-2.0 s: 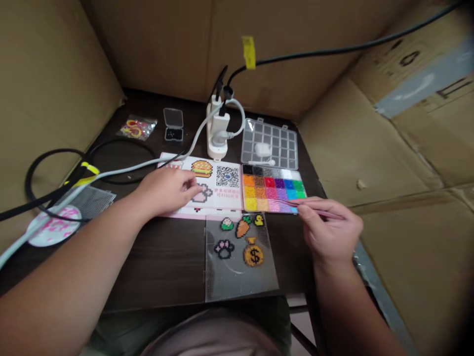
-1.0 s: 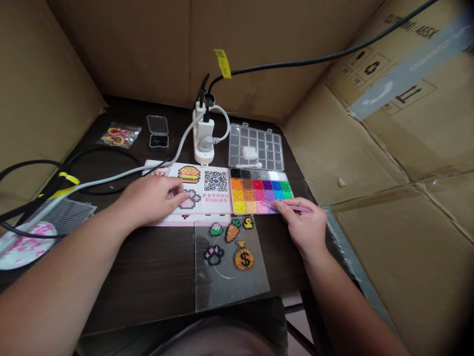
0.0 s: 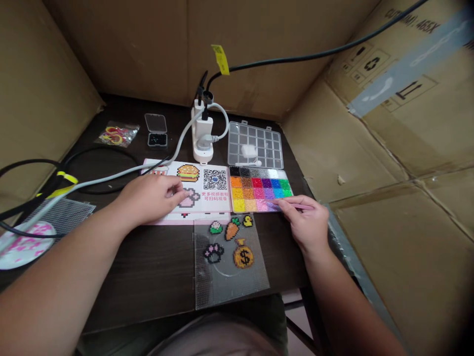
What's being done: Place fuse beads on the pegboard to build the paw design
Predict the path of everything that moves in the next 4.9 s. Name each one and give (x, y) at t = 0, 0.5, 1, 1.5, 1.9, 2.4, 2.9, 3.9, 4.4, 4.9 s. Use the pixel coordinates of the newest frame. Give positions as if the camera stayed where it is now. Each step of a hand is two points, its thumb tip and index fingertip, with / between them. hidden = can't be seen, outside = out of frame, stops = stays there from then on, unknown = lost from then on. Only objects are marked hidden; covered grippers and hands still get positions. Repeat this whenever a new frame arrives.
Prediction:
pink tweezers: (290, 205) (288, 205) (295, 208) (252, 238) (244, 242) (245, 241) (245, 242) (289, 205) stops
right hand: (275, 198)/(279, 201) (273, 198)/(278, 201) (278, 200)/(284, 203) (237, 239)/(245, 245) (231, 243)/(237, 248) (233, 242)/(238, 247) (233, 244)/(238, 247) (274, 199)/(280, 202) stops

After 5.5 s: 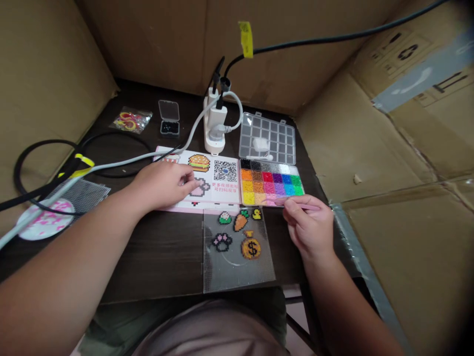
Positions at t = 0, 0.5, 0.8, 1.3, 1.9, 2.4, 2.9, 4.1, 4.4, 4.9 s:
pink tweezers: (296, 204) (254, 230) (255, 231) (254, 231) (254, 231) (254, 231) (274, 218) (341, 195) (325, 194) (323, 189)
right hand: (281, 199)/(287, 203) (243, 232)/(248, 234) (241, 233)/(247, 236) (241, 233)/(246, 235) (241, 233)/(246, 236) (241, 233)/(247, 236) (262, 215)/(266, 220) (327, 182)/(334, 185) (310, 186)/(315, 187) (313, 183)/(316, 186)

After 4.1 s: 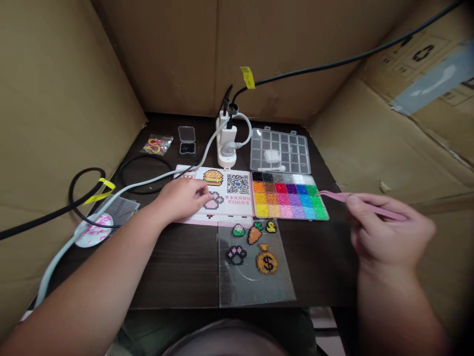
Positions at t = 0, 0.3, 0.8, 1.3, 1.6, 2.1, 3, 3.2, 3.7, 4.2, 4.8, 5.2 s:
pink tweezers: (363, 206) (345, 204) (342, 199) (339, 198) (339, 199) (330, 204) (322, 209) (323, 210) (328, 208) (294, 220) (270, 245) (266, 247)
right hand: (345, 193)/(354, 195) (327, 196)/(334, 197) (330, 194)/(334, 196) (327, 192)/(332, 195) (326, 191)/(331, 195) (313, 199)/(319, 196) (304, 205)/(308, 204) (303, 205)/(308, 205) (308, 204)/(314, 204) (287, 222)/(292, 219) (260, 246)/(264, 248) (257, 248)/(261, 251)

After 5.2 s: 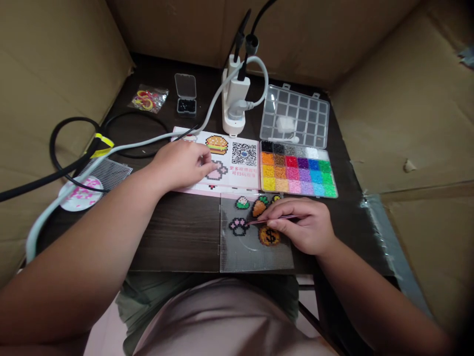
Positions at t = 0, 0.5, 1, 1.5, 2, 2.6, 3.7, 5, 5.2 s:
pink tweezers: (274, 220) (273, 220) (274, 220) (327, 187) (333, 187) (336, 187) (336, 189) (275, 218) (275, 217)
right hand: (264, 221)/(267, 224) (264, 221)/(266, 224) (262, 221)/(266, 224) (306, 180)/(311, 183) (313, 176)/(318, 180) (316, 178)/(319, 182) (315, 179)/(320, 181) (262, 220)/(268, 222) (264, 219)/(268, 222)

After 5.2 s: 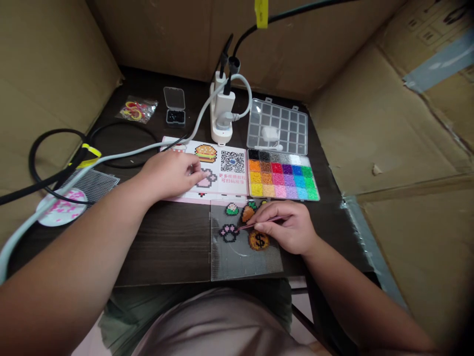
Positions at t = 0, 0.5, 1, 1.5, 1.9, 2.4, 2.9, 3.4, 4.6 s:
pink tweezers: (262, 222) (287, 204) (314, 190) (313, 189) (313, 189) (312, 190) (312, 189) (317, 189) (260, 230)
right hand: (252, 225)/(256, 227) (281, 202)/(284, 205) (300, 182)/(300, 186) (299, 182)/(300, 185) (298, 182)/(300, 185) (300, 183)/(300, 186) (298, 183)/(300, 187) (300, 183)/(302, 188) (253, 228)/(259, 234)

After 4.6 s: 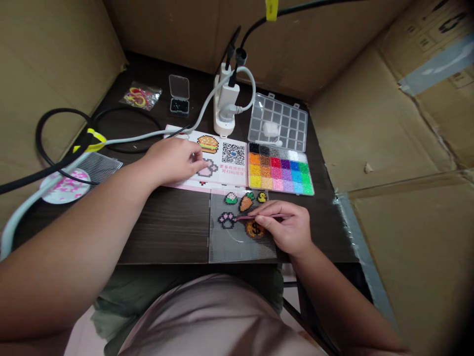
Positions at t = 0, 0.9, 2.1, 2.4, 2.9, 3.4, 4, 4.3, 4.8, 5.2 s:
pink tweezers: (258, 217) (258, 217) (258, 217) (258, 216) (257, 215) (329, 185) (311, 186) stops
right hand: (252, 214)/(257, 221) (250, 216)/(256, 221) (250, 215)/(255, 219) (250, 215)/(256, 219) (251, 214)/(256, 218) (308, 179)/(311, 182) (296, 179)/(297, 183) stops

